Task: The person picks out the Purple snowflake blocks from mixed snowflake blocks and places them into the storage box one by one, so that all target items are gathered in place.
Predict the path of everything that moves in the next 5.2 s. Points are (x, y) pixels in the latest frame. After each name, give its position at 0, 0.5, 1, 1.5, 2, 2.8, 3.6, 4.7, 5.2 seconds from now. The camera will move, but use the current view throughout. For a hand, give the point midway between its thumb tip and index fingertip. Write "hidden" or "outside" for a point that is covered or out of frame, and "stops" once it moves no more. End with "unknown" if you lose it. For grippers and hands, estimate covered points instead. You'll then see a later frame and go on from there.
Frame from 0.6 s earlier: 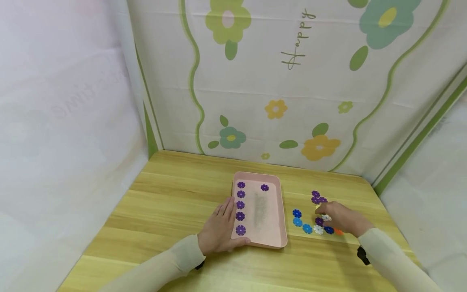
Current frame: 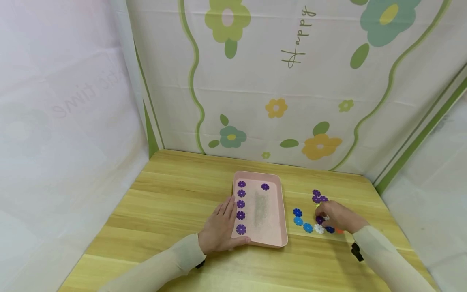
purple snowflake block: (320, 220) (314, 215) (304, 204) (284, 190) (268, 191) (266, 196) stops
right hand: (319, 227) (316, 219) (305, 203) (284, 189) (268, 190) (266, 194) (290, 189) (325, 201) (326, 203)

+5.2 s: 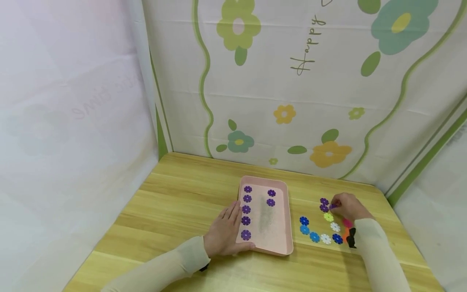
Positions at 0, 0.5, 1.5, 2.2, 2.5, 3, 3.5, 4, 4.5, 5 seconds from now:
purple snowflake block: (333, 207) (332, 209) (292, 204) (274, 210) (271, 212) stops
right hand: (334, 211) (336, 209) (294, 203) (275, 208) (272, 210) (271, 210) (293, 200) (322, 201) (326, 202) (326, 205)

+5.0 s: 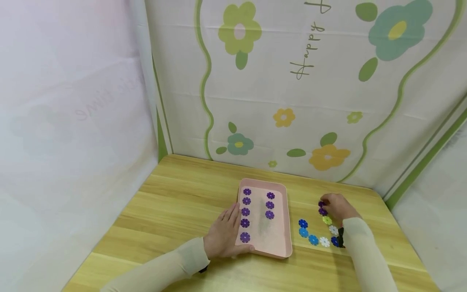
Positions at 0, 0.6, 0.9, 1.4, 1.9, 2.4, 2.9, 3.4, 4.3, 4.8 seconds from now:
purple snowflake block: (321, 204) (322, 210) (321, 209) (306, 210) (283, 214) (274, 222) (271, 226) stops
right hand: (325, 207) (327, 210) (325, 210) (308, 209) (285, 212) (275, 221) (271, 224) (282, 213) (317, 215) (319, 217)

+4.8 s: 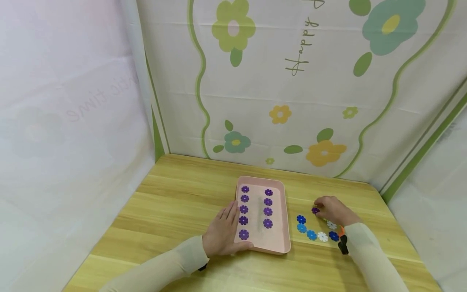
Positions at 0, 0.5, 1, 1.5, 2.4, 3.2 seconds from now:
purple snowflake block: (315, 210) (314, 208) (315, 209) (312, 212) (284, 221) (271, 239)
right hand: (317, 213) (316, 213) (318, 212) (315, 213) (285, 221) (271, 238)

